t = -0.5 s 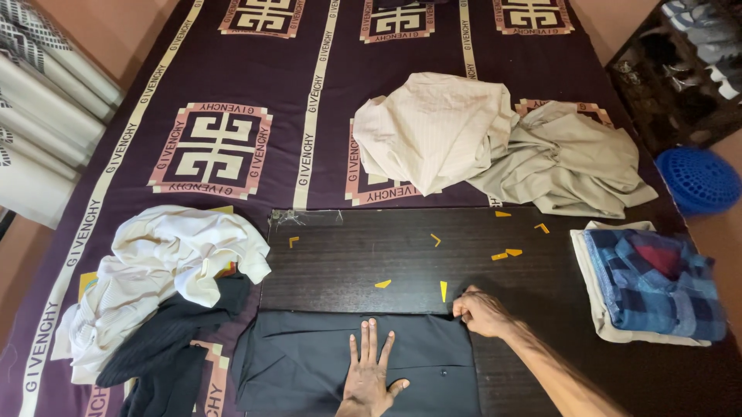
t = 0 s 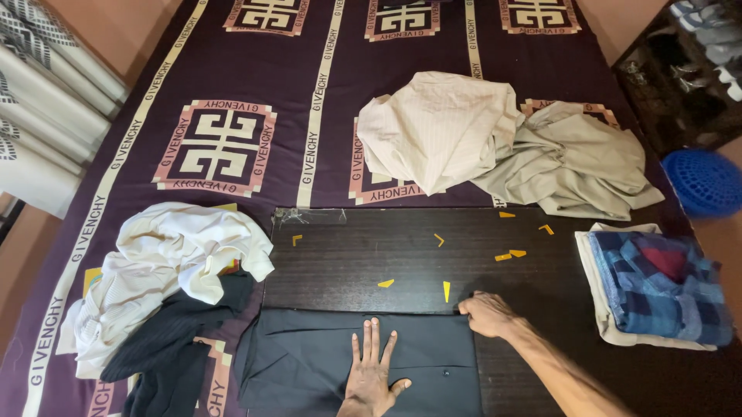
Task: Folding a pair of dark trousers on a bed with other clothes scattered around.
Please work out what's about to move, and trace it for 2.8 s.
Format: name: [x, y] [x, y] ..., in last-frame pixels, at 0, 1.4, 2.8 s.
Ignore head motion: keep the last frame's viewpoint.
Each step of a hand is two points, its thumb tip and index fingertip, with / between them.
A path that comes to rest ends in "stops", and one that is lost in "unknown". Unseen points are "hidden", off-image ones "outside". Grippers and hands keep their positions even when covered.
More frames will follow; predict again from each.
left hand: [411, 381]/[391, 331] [412, 397]/[392, 330] outside/[394, 368]
right hand: [479, 318]/[463, 312] [445, 345]/[459, 308] [474, 415]/[485, 398]

